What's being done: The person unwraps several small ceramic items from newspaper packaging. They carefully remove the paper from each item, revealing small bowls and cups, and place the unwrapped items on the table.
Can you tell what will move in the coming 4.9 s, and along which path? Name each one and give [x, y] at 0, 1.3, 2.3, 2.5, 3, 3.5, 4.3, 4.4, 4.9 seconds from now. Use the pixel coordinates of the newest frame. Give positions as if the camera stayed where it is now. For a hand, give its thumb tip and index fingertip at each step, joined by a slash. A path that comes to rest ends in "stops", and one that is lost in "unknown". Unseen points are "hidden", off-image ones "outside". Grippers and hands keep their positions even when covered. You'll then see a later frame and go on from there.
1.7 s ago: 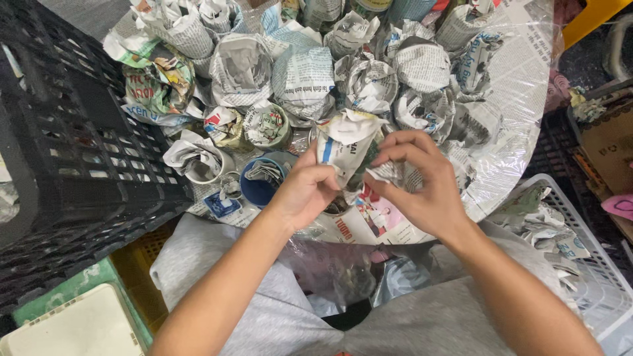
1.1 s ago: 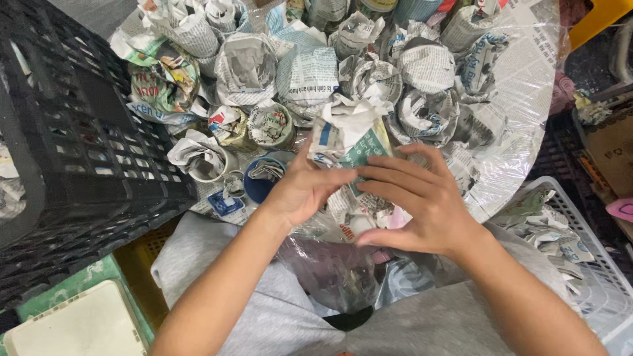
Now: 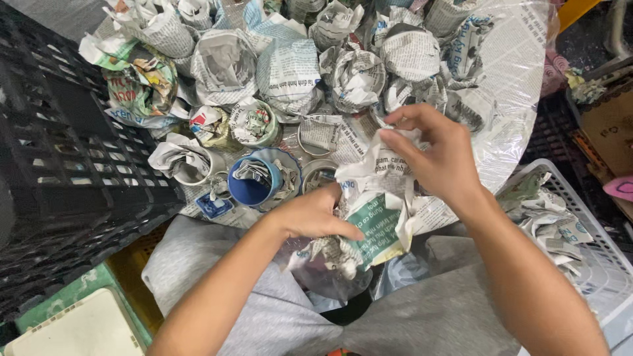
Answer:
small white ceramic dish: hidden [343, 154] [355, 170] [365, 154] [392, 135] [386, 133] [372, 144] [370, 148] [334, 178]
newspaper sheet with green, yellow and blue print: [371, 208] [333, 152] [342, 184] [337, 170] [347, 170] [378, 201] [345, 273] [339, 276] [331, 286]
left hand: [359, 237]/[351, 204] [313, 130]/[337, 138] [331, 151]/[334, 137] [321, 146]/[322, 125] [324, 171]/[328, 138] [339, 188]/[340, 176] [339, 257]/[373, 247] [334, 257]/[370, 252] [331, 267]/[362, 261]
right hand: [385, 136]/[392, 118] [433, 185]/[422, 174] [382, 159]/[384, 164] [395, 143]/[394, 158] [424, 129]/[418, 130] [411, 139]/[405, 138] [394, 137]/[390, 145] [391, 138]/[388, 147] [357, 169]/[356, 172]

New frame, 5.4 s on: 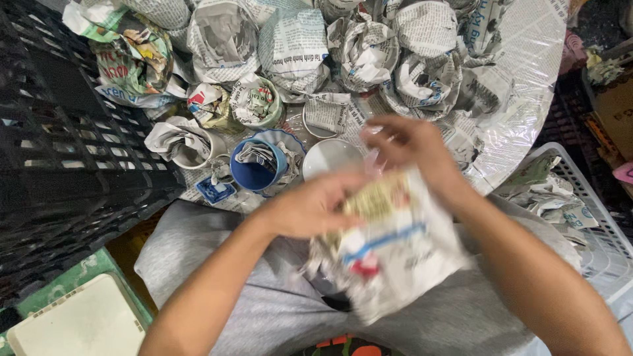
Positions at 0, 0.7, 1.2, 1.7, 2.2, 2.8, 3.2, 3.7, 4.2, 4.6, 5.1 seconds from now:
newspaper sheet with green, yellow and blue print: [388, 242] [396, 156] [395, 137] [365, 131] [374, 169] [373, 132] [372, 158] [371, 174] [370, 176] [368, 169] [386, 176]
left hand: [369, 224]/[393, 183] [335, 150]/[330, 96] [349, 192]/[363, 169] [342, 151]/[315, 126] [326, 151]/[340, 153] [330, 142]/[350, 139] [355, 178]/[356, 148] [338, 163]/[366, 147] [364, 176]/[369, 162] [363, 170]/[370, 153] [367, 205]/[380, 192]
right hand: [370, 133]/[366, 126] [403, 145]/[398, 124] [396, 144]/[393, 129] [380, 145]/[374, 144] [392, 154]/[380, 148] [392, 147]/[390, 140] [384, 155]/[387, 131] [414, 158]/[381, 157] [414, 167]/[389, 165] [394, 180]/[384, 155] [407, 164]/[400, 157]

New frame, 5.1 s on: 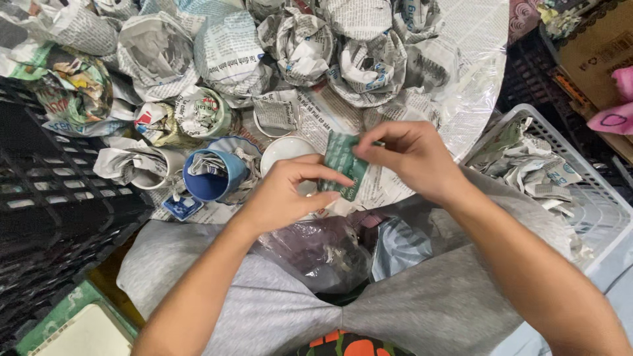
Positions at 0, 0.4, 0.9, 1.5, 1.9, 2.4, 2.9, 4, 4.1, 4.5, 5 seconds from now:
newspaper sheet with green, yellow and blue print: [344, 166] [338, 149] [339, 163] [575, 115] [492, 188] [501, 191] hidden hidden hidden hidden hidden
gray newspaper sheet with blue lettering: [408, 109] [408, 109] [408, 109] [408, 109] [408, 109] [408, 109] hidden [342, 71] [315, 110] [294, 141] [296, 139]
left hand: [331, 199]/[342, 183] [338, 180]/[332, 130] [333, 177]/[337, 165] [333, 180]/[342, 171] [322, 192]/[329, 180] [364, 198]/[373, 188] [359, 171]/[367, 162] [287, 128]/[300, 108] [265, 121]/[286, 99] [271, 122]/[302, 106] [266, 120]/[298, 101]
right hand: [363, 151]/[355, 145] [346, 171]/[336, 127] [360, 165]/[347, 154] [576, 132]/[577, 125] [506, 196]/[503, 190] [513, 202]/[524, 207] [409, 132]/[430, 109] [355, 115]/[350, 99] [334, 143]/[325, 131] [303, 195]/[297, 139] [303, 180]/[302, 150]

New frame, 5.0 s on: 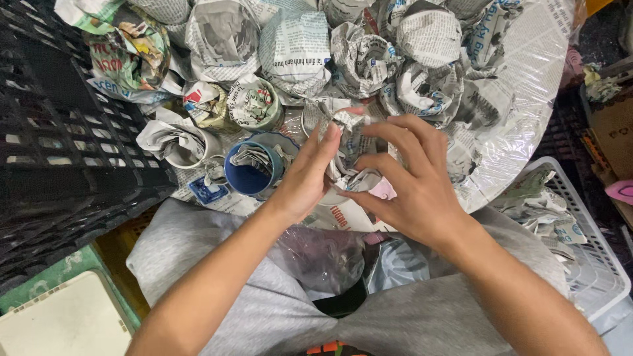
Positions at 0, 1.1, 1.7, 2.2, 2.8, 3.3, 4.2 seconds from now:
gray newspaper sheet with blue lettering: [354, 150] [365, 155] [385, 166] [395, 142] [398, 152] [390, 162] [381, 217]
left hand: [331, 126]/[360, 111] [352, 142]/[372, 118] [344, 135]/[370, 119] [323, 129]/[356, 135] [340, 136]/[355, 124] [333, 133]/[349, 130] [360, 167]/[382, 179]
right hand: [351, 193]/[361, 164] [380, 170]/[382, 163] [437, 132]/[423, 135] [442, 114]/[418, 107] [451, 126]/[492, 64] [408, 126]/[415, 107] [393, 213]/[393, 202]

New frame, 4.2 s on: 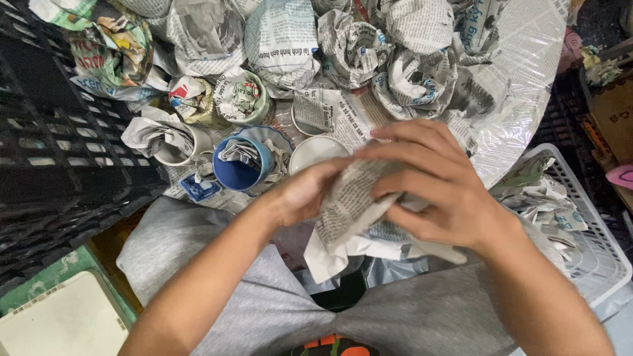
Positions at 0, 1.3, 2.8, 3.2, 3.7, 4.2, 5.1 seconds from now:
small cream ceramic cup: hidden [351, 179] [371, 151] [377, 143] stops
gray newspaper sheet with blue lettering: [366, 210] [343, 175] [317, 148] [325, 142] [384, 120] [374, 114] [375, 151]
left hand: [347, 159]/[371, 170] [331, 149]/[354, 157] [287, 96]/[288, 129] [300, 104]/[294, 106] [340, 151]/[346, 124] [349, 168]/[343, 93] [336, 163]/[336, 147]
right hand: [379, 205]/[378, 193] [370, 172]/[379, 150] [374, 135]/[389, 131] [351, 200]/[401, 120] [424, 125]/[460, 141] [399, 162]/[405, 97] [389, 164]/[396, 128]

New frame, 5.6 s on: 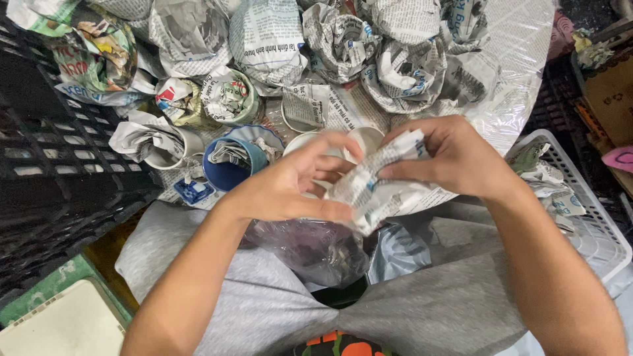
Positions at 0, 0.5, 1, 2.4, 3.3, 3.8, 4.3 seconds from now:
gray newspaper sheet with blue lettering: [378, 180] [363, 134] [366, 175] [349, 149] [367, 140] [391, 129] [369, 144]
left hand: [344, 214]/[359, 169] [345, 161]/[333, 110] [322, 155]/[345, 152] [349, 168]/[348, 118] [354, 156]/[357, 137] [347, 148]/[348, 125] [350, 166]/[353, 157]
right hand: [389, 172]/[380, 152] [376, 158]/[374, 127] [383, 165]/[365, 159] [363, 180]/[357, 132] [388, 134]/[377, 129] [388, 132]/[386, 125] [371, 139]/[373, 126]

